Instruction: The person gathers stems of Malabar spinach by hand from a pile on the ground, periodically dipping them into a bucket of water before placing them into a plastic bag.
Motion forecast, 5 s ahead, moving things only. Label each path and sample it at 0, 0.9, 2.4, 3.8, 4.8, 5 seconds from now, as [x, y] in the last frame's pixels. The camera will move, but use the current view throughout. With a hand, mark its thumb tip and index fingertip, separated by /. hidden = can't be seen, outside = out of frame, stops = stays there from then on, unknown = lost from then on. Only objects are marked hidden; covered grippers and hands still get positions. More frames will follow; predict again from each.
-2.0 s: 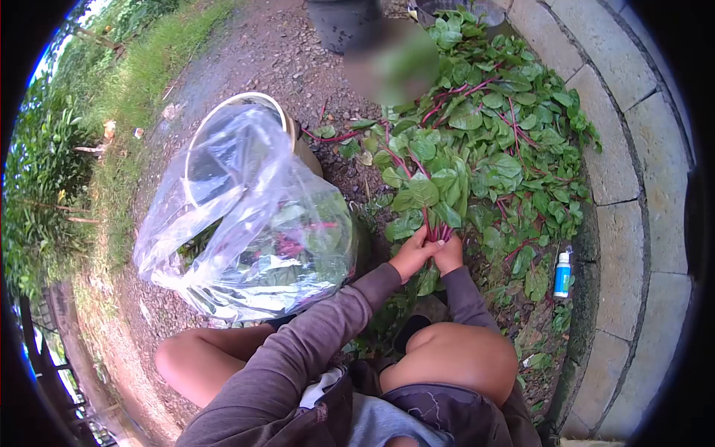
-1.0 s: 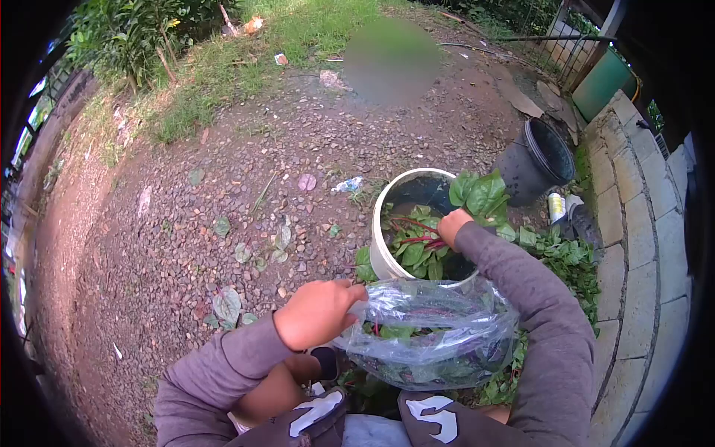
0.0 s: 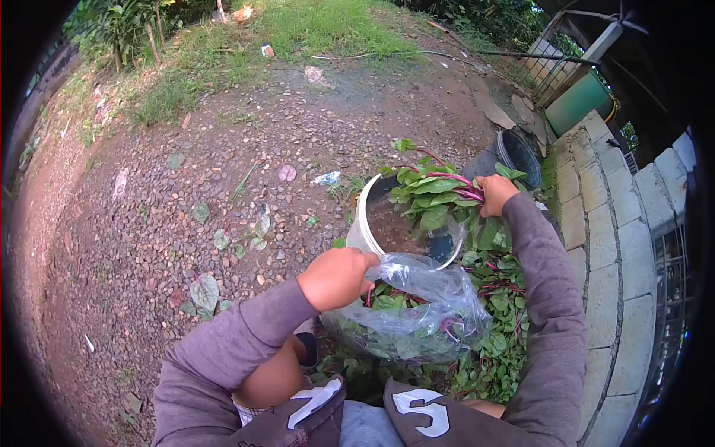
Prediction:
bunch of Malabar spinach stems: [445, 192] [468, 198] [420, 232] [424, 305] [454, 326] [454, 326]
clear plastic bag of spinach: [408, 313] [407, 312] [412, 296] [379, 301] [374, 306] [374, 306]
left hand: [367, 285]/[373, 265] [386, 270]/[369, 247] [397, 204]/[401, 202] [408, 241]/[403, 242] [461, 372]/[471, 364] [473, 377]/[488, 362]
right hand: [484, 213]/[481, 192] [499, 240]/[501, 221] [423, 286]/[427, 273] [433, 344]/[428, 329] [503, 357]/[503, 357] [499, 384]/[499, 382]

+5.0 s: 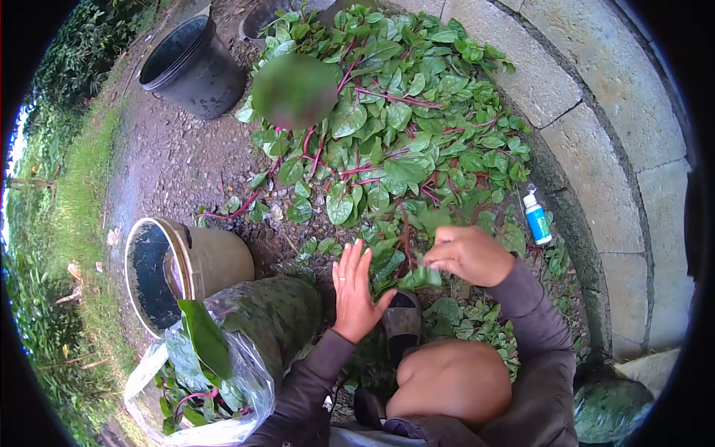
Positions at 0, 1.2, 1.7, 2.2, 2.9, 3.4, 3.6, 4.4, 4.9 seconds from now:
tangled clump of spinach vines: [475, 145] [475, 145] [475, 145] [479, 150] [480, 131] [481, 129] [485, 135] [461, 155] [411, 188]
left hand: [387, 289]/[374, 256] [372, 326]/[371, 313] [372, 312]/[369, 299] [371, 314]/[370, 302] [367, 314]/[365, 304] [368, 316]/[366, 306] [365, 314]/[363, 304] [360, 313]/[358, 301] [370, 297]/[365, 284]
right hand: [435, 261]/[432, 257] [461, 159]/[443, 134] [474, 175]/[491, 161] [465, 139]/[469, 157] [460, 130]/[471, 151] [464, 135]/[469, 148] [471, 140]/[476, 149] [484, 159]/[492, 148] [440, 228]/[443, 226]

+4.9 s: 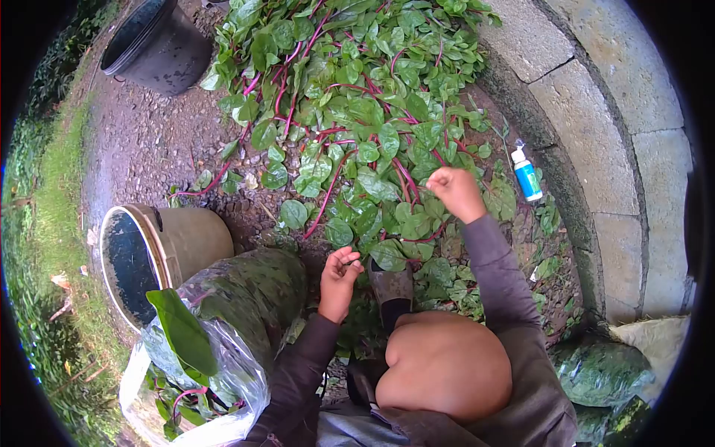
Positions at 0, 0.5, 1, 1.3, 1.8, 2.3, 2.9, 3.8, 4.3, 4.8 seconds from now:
bunch of Malabar spinach stems: hidden [341, 191] [340, 115] [318, 180] [312, 233] [294, 246] [307, 246] [301, 243] [310, 235] [310, 236]
thin brownish spinach stem: hidden hidden hidden hidden [362, 190] [358, 197] [475, 136] [406, 231] stops
left hand: [357, 262]/[350, 249] [362, 231]/[365, 220] [343, 216]/[341, 210] [348, 217]/[354, 208] [319, 242]/[327, 235] [308, 260]/[313, 253] [325, 261]/[321, 258] [320, 256]/[318, 254] [333, 244]/[329, 234] [330, 246]/[326, 239]
right hand: [428, 183]/[431, 181] [389, 214]/[394, 207] [382, 160]/[389, 155] [355, 205]/[356, 198] [378, 213]/[379, 214] [380, 184]/[380, 179] [461, 143]/[458, 136] [461, 80]/[464, 76] [350, 154]/[353, 153] [466, 115]/[463, 106]

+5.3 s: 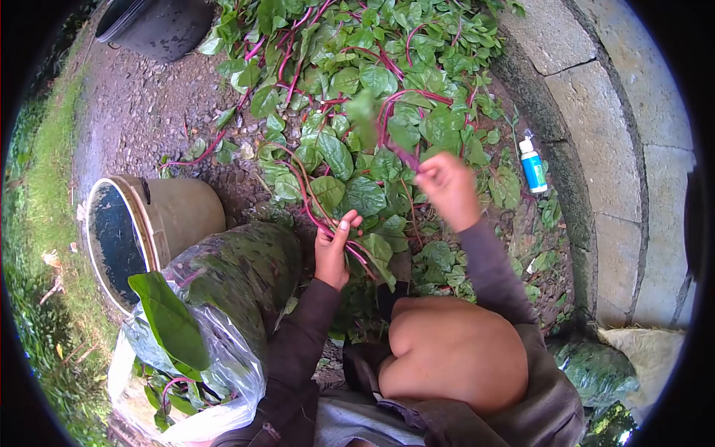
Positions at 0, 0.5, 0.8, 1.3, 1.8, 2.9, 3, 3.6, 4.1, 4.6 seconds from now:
bunch of Malabar spinach stems: [320, 210] [318, 215] [314, 215] [318, 213] [322, 211] [329, 216] [329, 215] [326, 212] [308, 214] [305, 218]
left hand: [345, 220]/[346, 216] [340, 227]/[338, 218] [333, 225]/[330, 216] [337, 222]/[334, 211] [339, 213]/[338, 204] [353, 230]/[348, 223] [353, 231]/[348, 225] [355, 223]/[351, 216] [321, 223]/[321, 219] [319, 230]/[316, 222]
right hand: [419, 179]/[424, 172] [453, 172]/[458, 169] [482, 148]/[487, 153] [501, 102]/[497, 96] [350, 193]/[342, 187] [369, 236]/[375, 237] [368, 243]/[372, 238] [388, 221]/[383, 217] [499, 195]/[503, 188] [416, 100]/[412, 90]

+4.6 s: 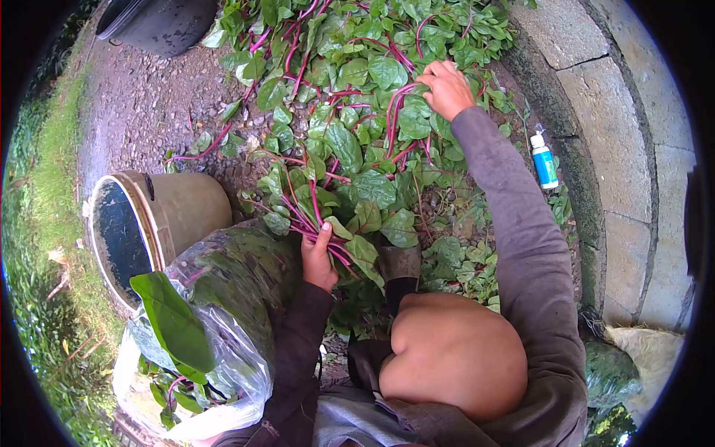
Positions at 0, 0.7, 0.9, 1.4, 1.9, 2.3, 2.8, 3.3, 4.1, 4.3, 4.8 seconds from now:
bunch of Malabar spinach stems: [313, 212] [329, 207] [305, 211] [283, 222] [289, 223] [297, 218] [308, 222] [309, 221] [307, 216] [307, 220] [324, 214]
left hand: [328, 226]/[324, 217] [345, 213]/[340, 200] [322, 217]/[316, 211] [299, 224]/[293, 220] [309, 226]/[303, 220] [323, 228]/[307, 215] [324, 230]/[321, 222] [329, 225]/[326, 219] [321, 217]/[315, 213] [321, 223]/[308, 215] [339, 221]/[330, 212]
right hand: [427, 92]/[423, 81] [315, 172]/[309, 169] [329, 139]/[329, 133] [350, 164]/[354, 164] [333, 164]/[339, 166] [303, 186]/[305, 195] [354, 149]/[359, 144] [347, 231]/[352, 220] [459, 240]/[465, 242] [395, 202]/[397, 202] [346, 223]/[351, 220]

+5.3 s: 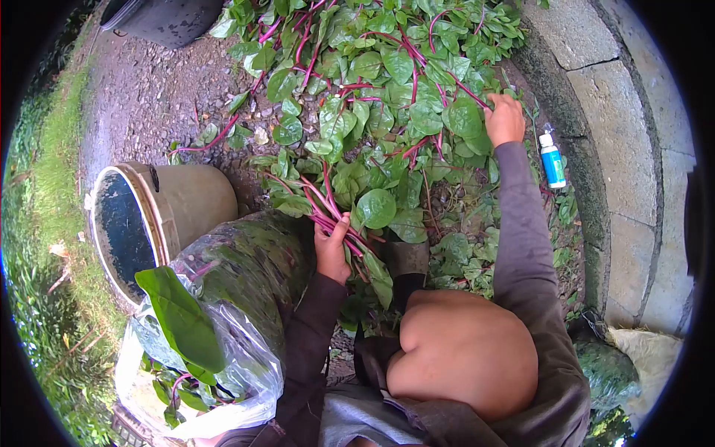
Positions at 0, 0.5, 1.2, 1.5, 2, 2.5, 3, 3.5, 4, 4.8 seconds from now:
bunch of Malabar spinach stems: [332, 210] [336, 207] [333, 200] [333, 199] [327, 195] [325, 192] [327, 188] [327, 188] [337, 190] [336, 195]
left hand: [345, 218]/[338, 210] [356, 217]/[344, 207] [352, 210]/[343, 205] [353, 212]/[340, 205] [349, 210]/[337, 202] [348, 205]/[335, 198] [352, 205]/[334, 193] [348, 207]/[329, 195] [349, 204]/[342, 193] [354, 206]/[340, 195]
right hand: [484, 105]/[485, 100] [417, 173]/[417, 166] [404, 130]/[403, 129] [410, 81]/[416, 79] [406, 85]/[413, 85] [365, 129]/[373, 132] [364, 125]/[369, 126] [407, 127]/[399, 119] [486, 117]/[493, 111] [446, 124]/[449, 126]

